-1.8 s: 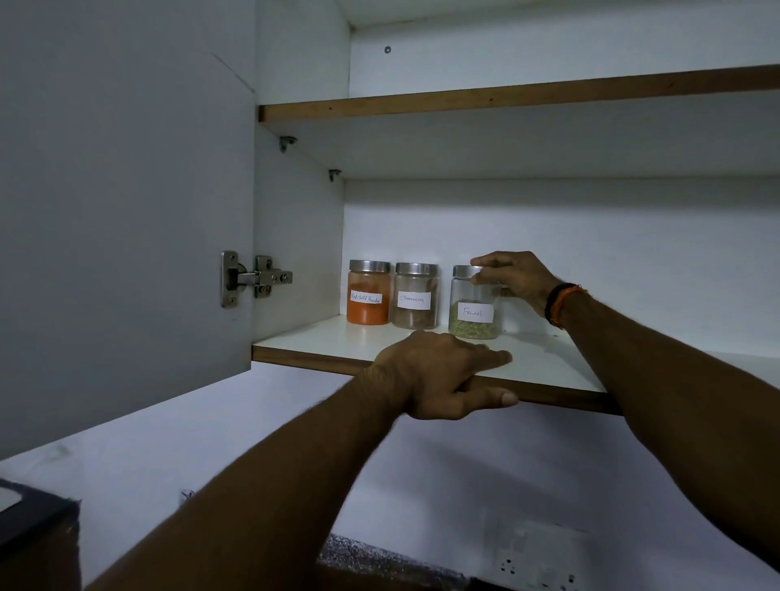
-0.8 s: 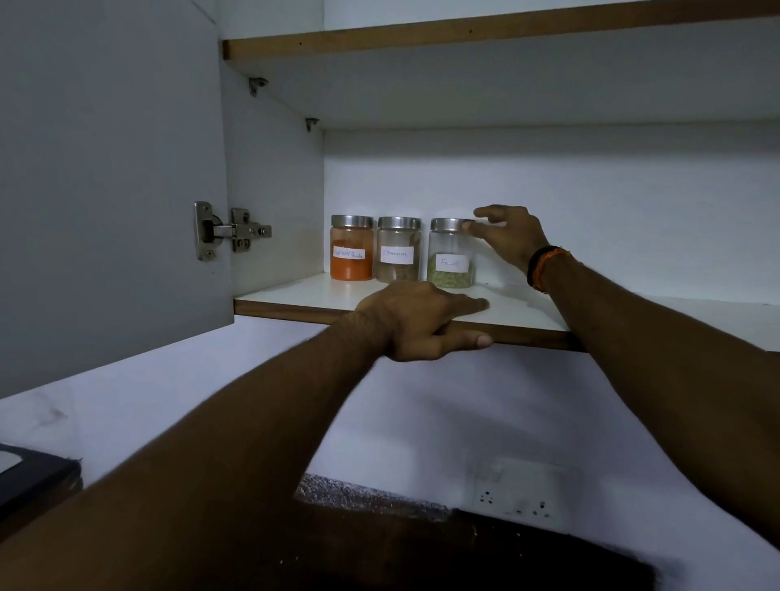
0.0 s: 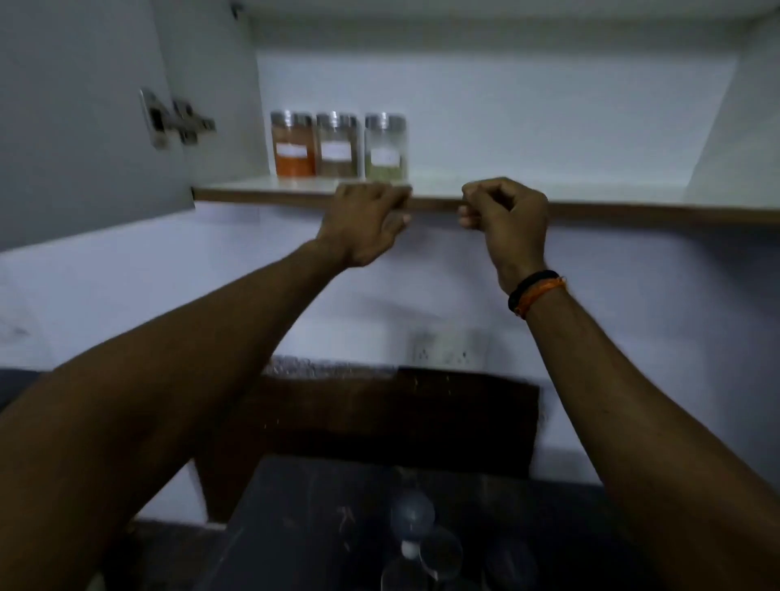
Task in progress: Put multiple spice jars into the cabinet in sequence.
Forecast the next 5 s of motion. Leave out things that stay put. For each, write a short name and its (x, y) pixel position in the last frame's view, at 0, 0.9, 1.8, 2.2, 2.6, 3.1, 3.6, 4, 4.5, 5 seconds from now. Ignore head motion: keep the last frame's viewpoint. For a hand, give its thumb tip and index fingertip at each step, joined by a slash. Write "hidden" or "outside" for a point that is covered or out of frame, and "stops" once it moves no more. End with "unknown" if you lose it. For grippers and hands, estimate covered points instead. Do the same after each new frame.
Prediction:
coriander powder jar with grey lid: hidden outside outside (385, 571) (420, 537) (447, 476) (457, 418) (462, 378) (476, 261) (516, 128)
left hand: (406, 218)/(405, 190) outside/(358, 580) outside/(355, 584) (368, 549)/(369, 528) (399, 504)/(407, 502) (416, 457)/(425, 455) (430, 404)/(435, 403) (438, 361)/(439, 361) (448, 230)/(449, 232) (429, 199)/(431, 182)
right hand: (472, 196)/(464, 200) outside (393, 568)/(388, 572) (401, 523)/(381, 525) (432, 499)/(409, 488) (467, 448)/(451, 413) (482, 391)/(457, 363) (471, 345)/(463, 323) (495, 229)/(479, 200) (539, 79)/(521, 73)

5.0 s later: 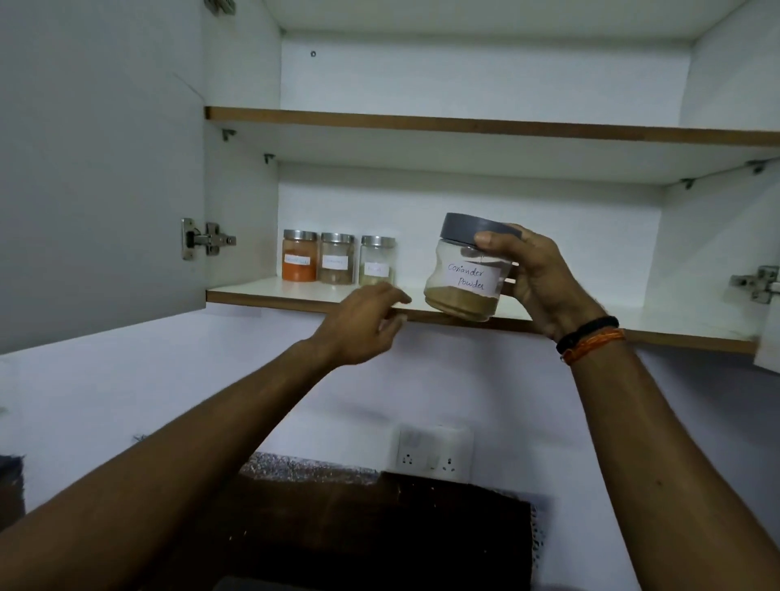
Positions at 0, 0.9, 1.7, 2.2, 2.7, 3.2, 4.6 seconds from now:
coriander powder jar with grey lid: (470, 268) (430, 272) (417, 269) stops
left hand: (403, 316)/(407, 302) (414, 318)/(424, 301) (413, 318)/(424, 301) (412, 318)/(424, 299) (413, 318)/(421, 301) (410, 331)/(412, 321) outside
right hand: (479, 242)/(472, 232) (421, 256)/(434, 248) (419, 259)/(421, 250) (418, 261)/(422, 249) (431, 259)/(438, 253) (470, 357)/(464, 357) outside

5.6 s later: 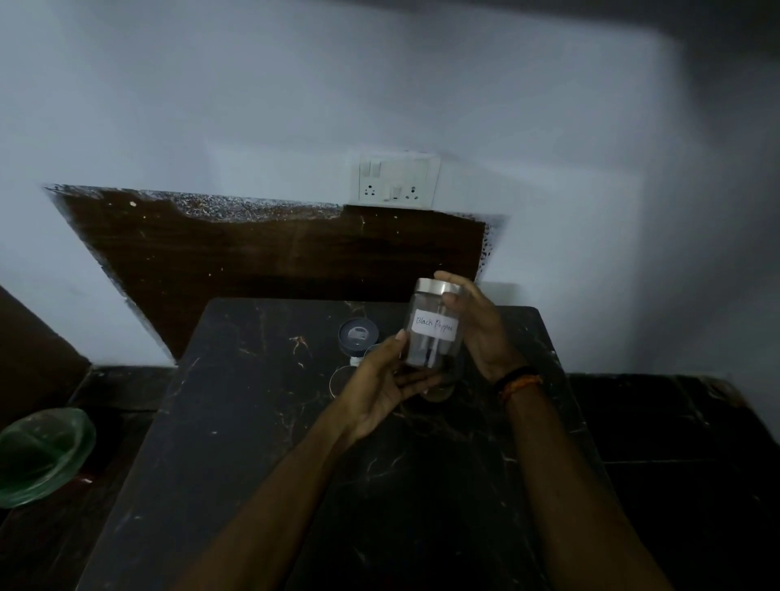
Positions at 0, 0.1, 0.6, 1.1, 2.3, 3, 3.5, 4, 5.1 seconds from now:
black pepper jar with steel lid: (434, 324) (434, 317) (434, 304) (446, 258) outside outside outside outside outside
left hand: (406, 336)/(420, 333) (407, 332)/(422, 327) (406, 320)/(419, 314) (412, 274)/(426, 264) outside outside outside outside outside
right hand: (440, 297)/(437, 280) (440, 285)/(434, 272) (443, 268)/(432, 252) (452, 217)/(450, 196) outside outside outside outside outside

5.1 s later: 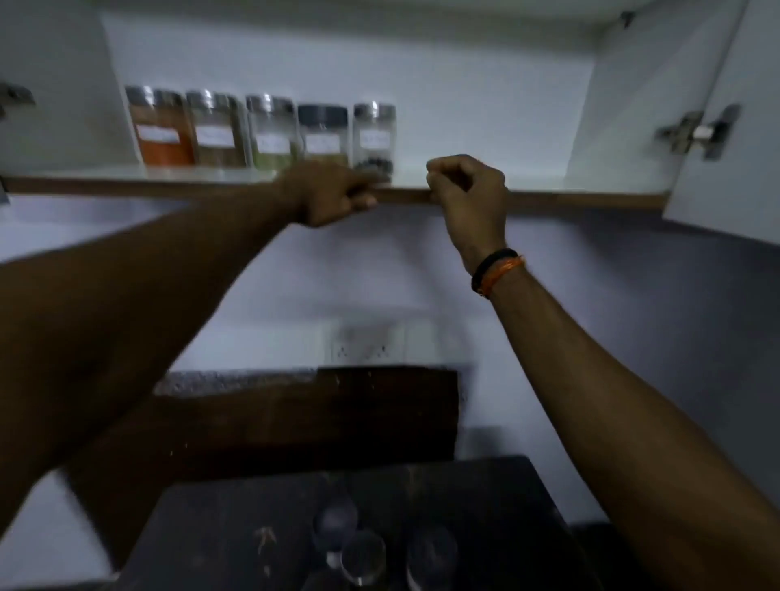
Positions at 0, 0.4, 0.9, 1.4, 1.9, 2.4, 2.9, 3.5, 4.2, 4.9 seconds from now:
garam masala jar with grey lid: (431, 561) (431, 561) (431, 561) (427, 566) (429, 575) (441, 549) (437, 532) (425, 468) (428, 216) (451, 128)
left hand: (373, 198)/(383, 176) (372, 257)/(374, 198) (391, 483)/(402, 438) (382, 576)/(397, 544) (380, 555)/(392, 535) (400, 546)/(408, 523) (410, 558)/(413, 520) (394, 493)/(397, 452) (394, 241)/(393, 207) (388, 155)/(403, 142)
right hand: (432, 179)/(426, 175) (427, 419)/(419, 425) (428, 556)/(425, 563) (409, 582)/(447, 533) (408, 579)/(451, 527) (448, 526)/(451, 487) (448, 500)/(436, 476) (437, 428)/(426, 410) (455, 153)/(428, 161) (465, 70)/(455, 72)

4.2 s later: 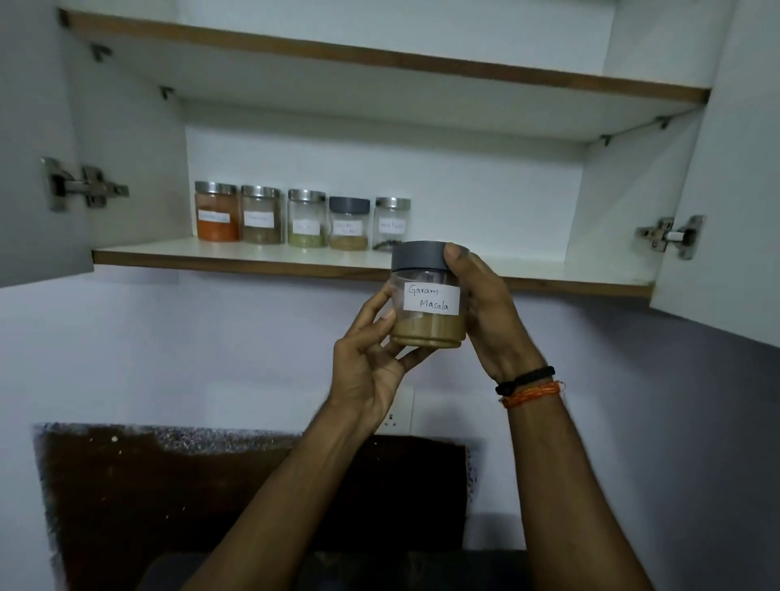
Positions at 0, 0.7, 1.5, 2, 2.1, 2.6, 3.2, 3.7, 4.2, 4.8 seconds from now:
garam masala jar with grey lid: (429, 295) (451, 223) (436, 231) stops
left hand: (399, 315)/(400, 286) (399, 243)/(412, 233) (421, 277)/(425, 256) (421, 277)/(425, 256) (421, 277)/(425, 255) (421, 278)/(425, 257) (420, 282)/(416, 260) (414, 303)/(398, 289) (345, 513)/(349, 476) outside
right hand: (449, 250)/(430, 251) (460, 187)/(455, 184) (435, 221)/(440, 211) (438, 221)/(438, 210) (436, 221)/(438, 211) (434, 222)/(443, 198) (454, 256)/(453, 242) (404, 581)/(393, 572) outside outside

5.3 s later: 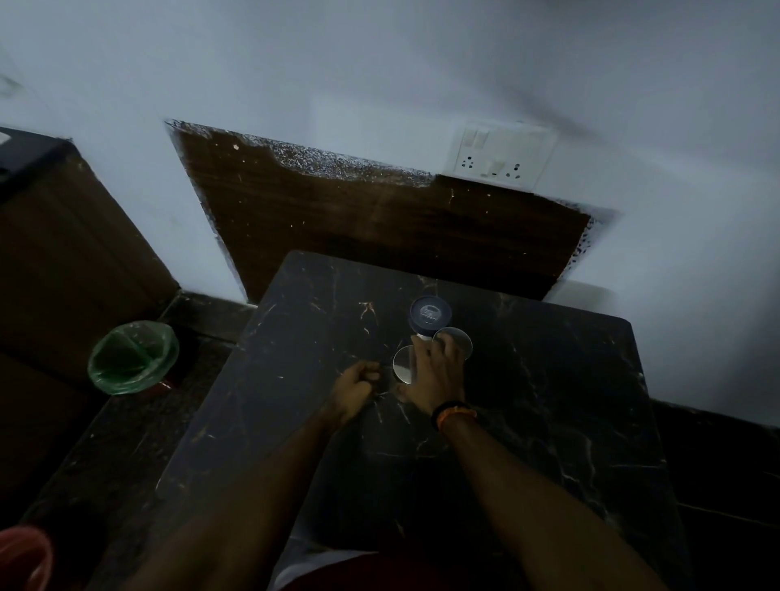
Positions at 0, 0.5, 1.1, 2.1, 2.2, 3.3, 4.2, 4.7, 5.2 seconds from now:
cinnamon jar with steel lid: (408, 372) (405, 376) (467, 347) (519, 299) (541, 276) outside outside outside outside
left hand: (365, 394)/(377, 370) (387, 357)/(414, 365) (450, 367)/(449, 331) (503, 321)/(492, 282) (531, 296)/(511, 257) outside outside outside outside
right hand: (396, 383)/(415, 337) (416, 379)/(419, 315) (509, 322)/(498, 300) (554, 265)/(536, 250) (586, 239)/(563, 219) unknown

